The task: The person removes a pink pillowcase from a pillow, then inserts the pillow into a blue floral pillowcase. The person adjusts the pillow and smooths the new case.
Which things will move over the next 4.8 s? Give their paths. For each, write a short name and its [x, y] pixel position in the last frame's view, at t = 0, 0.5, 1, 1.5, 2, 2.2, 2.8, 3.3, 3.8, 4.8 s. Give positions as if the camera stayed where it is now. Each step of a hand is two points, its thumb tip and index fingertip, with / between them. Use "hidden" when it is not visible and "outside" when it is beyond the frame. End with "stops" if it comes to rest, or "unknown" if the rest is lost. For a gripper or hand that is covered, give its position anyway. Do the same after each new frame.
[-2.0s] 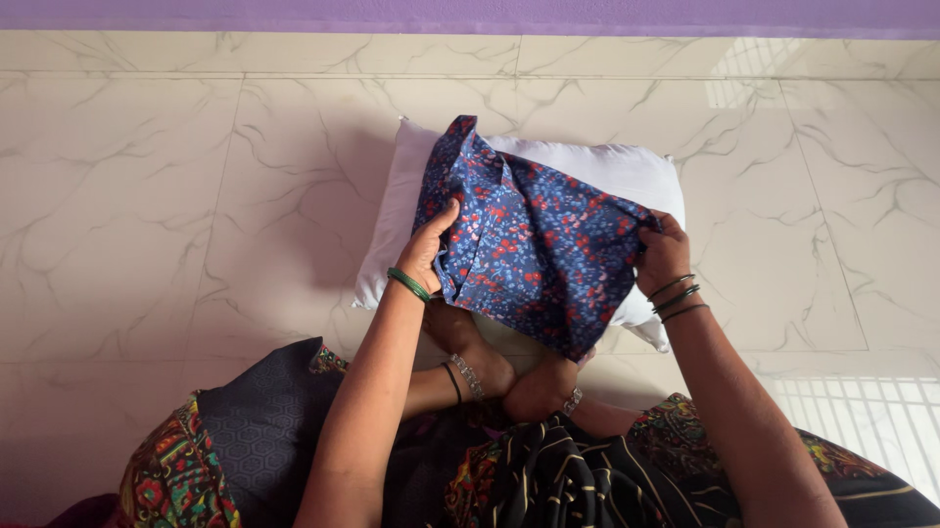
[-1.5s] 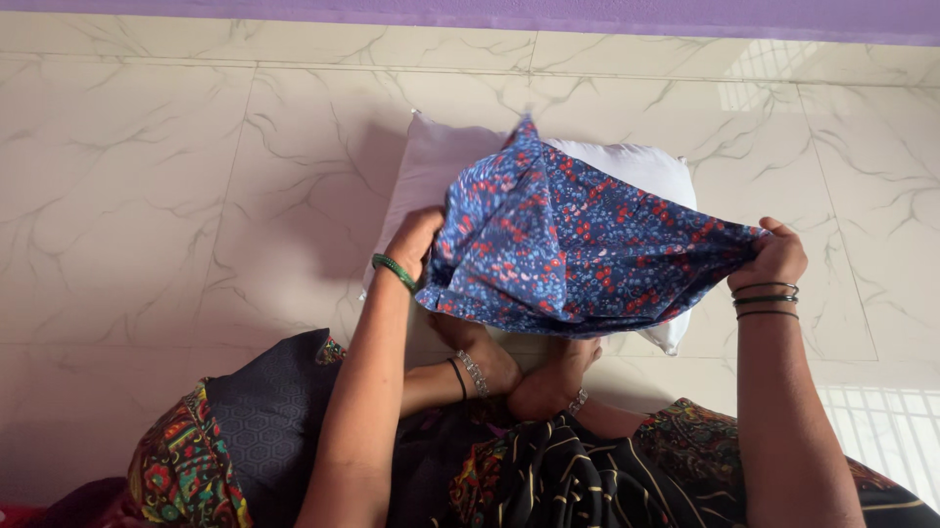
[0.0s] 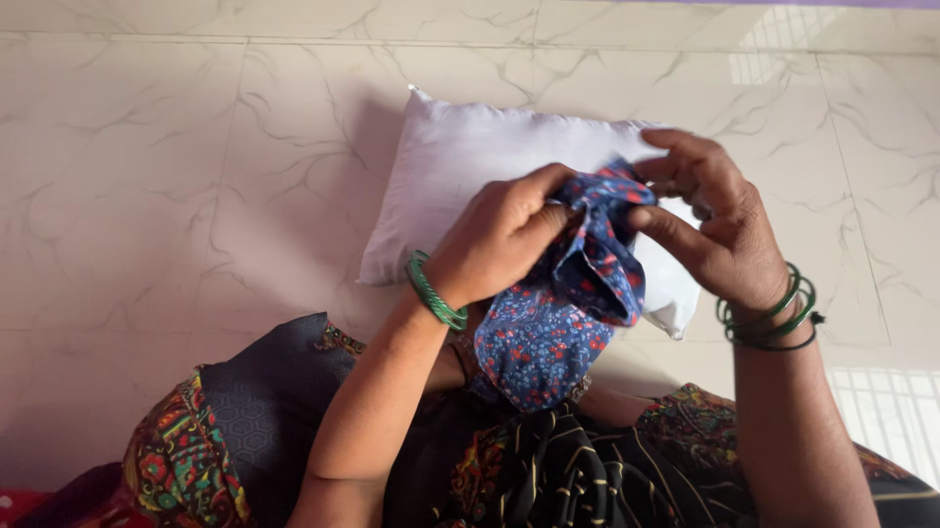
blue floral pillowcase: [573, 286] [406, 210] [303, 250] [316, 200] [336, 188] [347, 194] [449, 174] [399, 175] [368, 166] [375, 164]
white pillow: [507, 169] [507, 169] [507, 169] [507, 169] [506, 196] [595, 194] [702, 217] [707, 220] [697, 224] [722, 228]
left hand: [566, 210]/[583, 196] [213, 102]/[229, 80] [80, 144]/[85, 157] [147, 135]/[7, 116] [390, 196]/[353, 185] [399, 230]/[348, 209] [440, 196]/[432, 166] [305, 190]/[250, 212] [470, 250]/[442, 203] [428, 235]/[429, 228]
right hand: [633, 233]/[642, 151] [614, 253]/[586, 251] [507, 320]/[500, 311] [457, 155]/[457, 141] [496, 250]/[482, 195] [584, 213]/[578, 174] [661, 238]/[674, 199] [658, 236]/[674, 198] [655, 232]/[668, 194] [676, 224]/[671, 198]

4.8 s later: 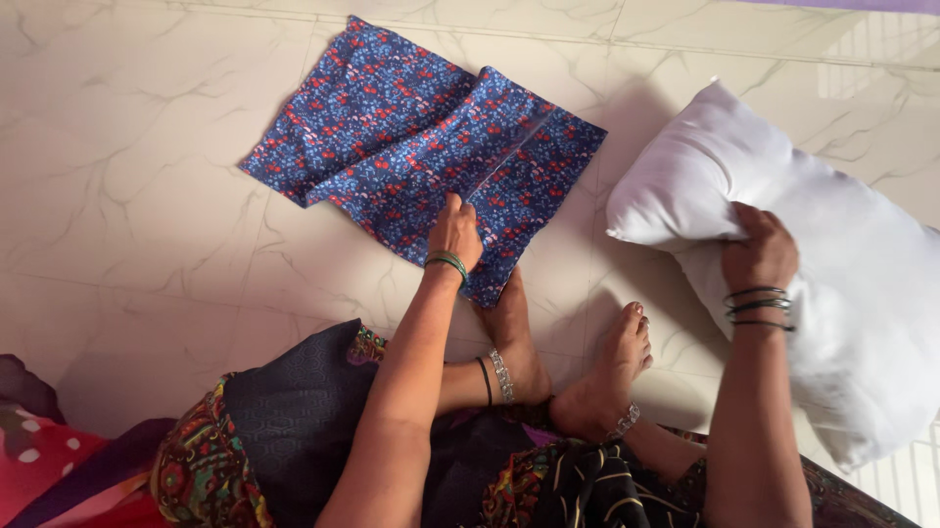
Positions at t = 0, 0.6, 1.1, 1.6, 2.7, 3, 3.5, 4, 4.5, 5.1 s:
blue floral pillowcase: [419, 147] [410, 147] [411, 148] [452, 232] [415, 263] [399, 260] [396, 236] [453, 175] [501, 189] [521, 192]
white pillow: [801, 257] [717, 256] [677, 244] [689, 245] [672, 244] [656, 226] [657, 213] [717, 251] [716, 302] [704, 291]
left hand: [466, 224]/[468, 217] [470, 206]/[464, 159] [498, 225]/[500, 175] [596, 286]/[601, 231] [495, 214]/[476, 188] [494, 192]/[472, 179] [505, 157]/[514, 157] [627, 198]/[627, 197] [626, 246]/[639, 196] [588, 268]/[589, 259]
right hand: [738, 237]/[736, 208] [702, 242]/[673, 215] [593, 223]/[573, 189] [575, 224]/[577, 208] [531, 168]/[557, 128] [529, 199]/[547, 159] [518, 224]/[518, 188] [519, 230]/[546, 201] [545, 228]/[568, 191] [570, 290]/[575, 266]

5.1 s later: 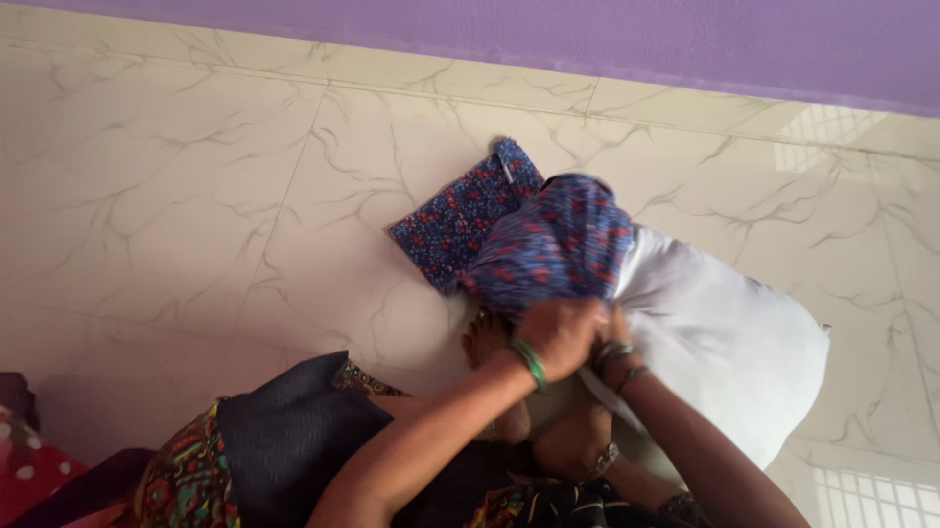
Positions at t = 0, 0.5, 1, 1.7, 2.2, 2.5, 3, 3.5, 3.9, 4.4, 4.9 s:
blue floral pillowcase: [514, 235] [596, 154] [613, 216] [499, 199] [470, 212] [506, 204] [547, 212] [535, 234] [552, 222] [572, 211] [568, 212]
white pillow: [683, 330] [661, 309] [626, 350] [574, 366] [550, 360] [558, 360] [557, 370] [563, 361] [586, 360] [608, 347] [615, 339]
left hand: [577, 307]/[578, 299] [573, 258]/[557, 220] [581, 369]/[578, 369] [624, 261]/[610, 249] [563, 293]/[547, 289] [574, 251]/[567, 242] [599, 212]/[589, 211] [576, 228]/[569, 228] [505, 296]/[529, 271] [481, 280]/[491, 276] [566, 297]/[558, 300]
right hand: [562, 329]/[567, 305] [670, 207]/[676, 192] [664, 235]/[655, 226] [609, 296]/[610, 298] [580, 251]/[577, 232] [609, 278]/[607, 274] [593, 330]/[609, 329] [663, 346]/[672, 350] [688, 348]/[695, 348] [491, 299]/[506, 254] [548, 264]/[553, 241]

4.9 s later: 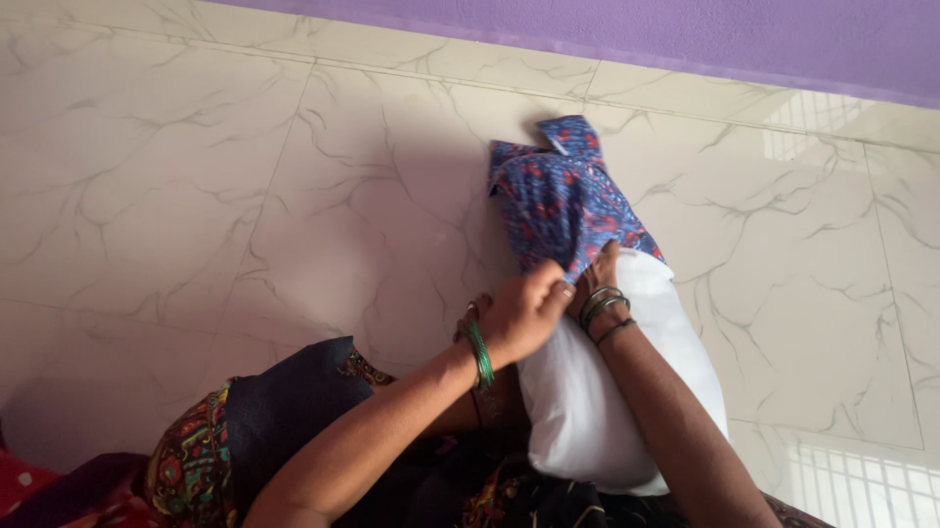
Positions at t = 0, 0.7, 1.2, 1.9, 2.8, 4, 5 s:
blue floral pillowcase: [566, 205] [473, 243] [556, 287] [602, 299] [537, 188] [540, 174] [574, 187]
white pillow: [609, 330] [591, 314] [700, 403] [628, 474] [535, 347] [502, 327] [495, 316]
left hand: [565, 288]/[556, 291] [522, 361]/[508, 368] [568, 438]/[548, 437] [553, 341]/[531, 322] [511, 274]/[512, 252] [553, 258]/[555, 248] [608, 224]/[607, 215]
right hand: [543, 258]/[547, 237] [439, 302]/[435, 271] [569, 319]/[570, 295] [607, 310]/[611, 290] [555, 320]/[525, 300] [591, 252]/[593, 252] [607, 259]/[607, 266]

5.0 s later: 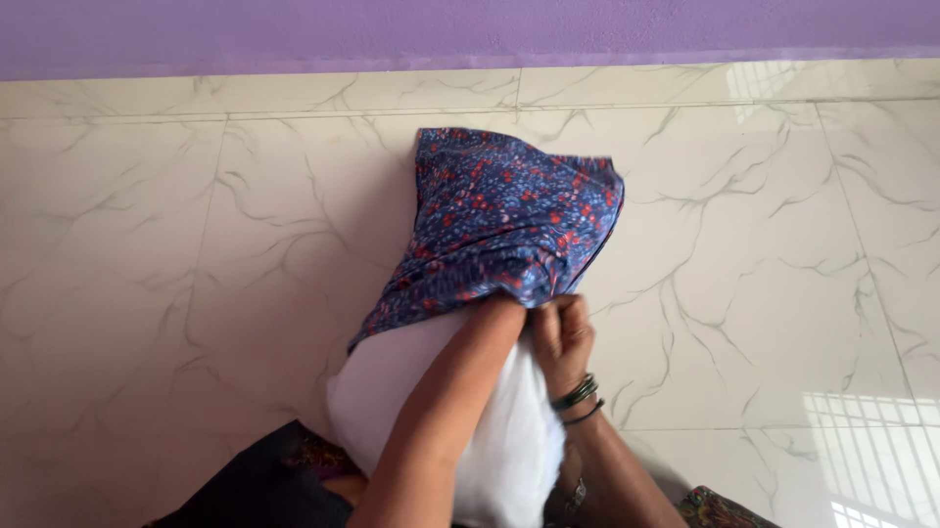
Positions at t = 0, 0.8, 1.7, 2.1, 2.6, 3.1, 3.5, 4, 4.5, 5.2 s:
blue floral pillowcase: [499, 227] [469, 233] [467, 247] [456, 242] [441, 239] [443, 233] [444, 242] [420, 209] [398, 233] [417, 220]
white pillow: [448, 367] [357, 392] [420, 398] [359, 379] [430, 392] [434, 368] [455, 361] [487, 292] [471, 310] [476, 305]
left hand: [551, 252]/[550, 239] [485, 259]/[481, 249] [496, 277]/[491, 268] [457, 267]/[450, 260] [483, 305]/[478, 296] [353, 317]/[339, 300] [368, 299]/[367, 296] [393, 346]/[392, 321] [460, 472]/[459, 469] [464, 435]/[461, 426]
right hand: [547, 303]/[548, 310] [511, 377]/[518, 391] [488, 335]/[495, 346] [458, 374]/[470, 386] [511, 317]/[512, 300] [529, 311]/[525, 278] [385, 455]/[335, 408] [495, 342]/[462, 313] [448, 378]/[411, 341] [456, 372]/[412, 336]

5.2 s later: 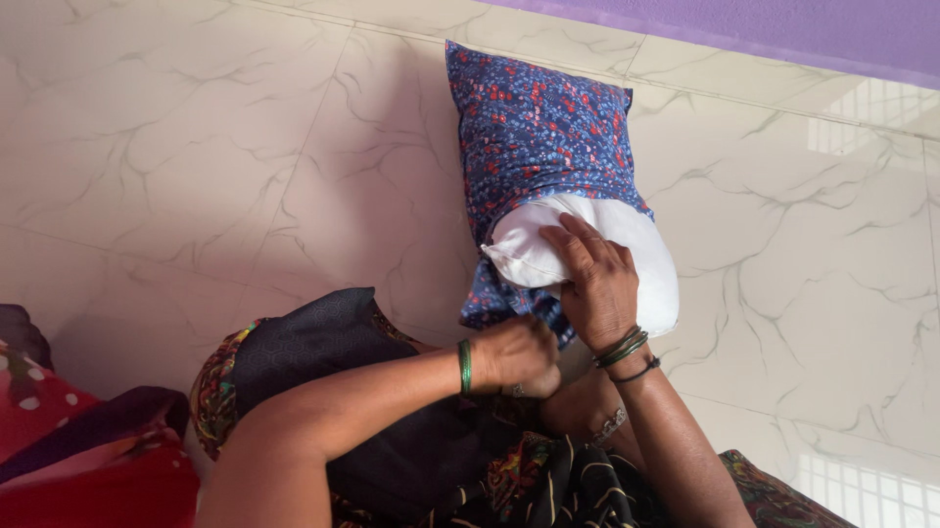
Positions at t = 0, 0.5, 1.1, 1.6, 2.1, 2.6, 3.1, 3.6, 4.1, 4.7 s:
blue floral pillowcase: [546, 147] [546, 138] [524, 171] [522, 169] [516, 145] [498, 153] [500, 156] [534, 219] [644, 275] [678, 269]
white pillow: [573, 242] [571, 252] [611, 279] [597, 285] [512, 277] [491, 334] [542, 314] [528, 229] [630, 275] [685, 272]
left hand: [540, 352]/[537, 344] [543, 336]/[543, 330] [492, 324]/[490, 325] [494, 316]/[488, 314] [509, 222]/[531, 187] [563, 264]/[553, 258] [559, 269]/[559, 265] [564, 400]/[553, 408] [531, 318]/[527, 326] [495, 203]/[487, 159]
right hand: [567, 278]/[544, 231] [525, 308]/[510, 271] [523, 311]/[516, 289] [686, 240]/[682, 218] [557, 268]/[584, 246] [526, 291]/[541, 258] [606, 283]/[612, 263] [669, 265]/[657, 243] [818, 309]/[811, 288] outside

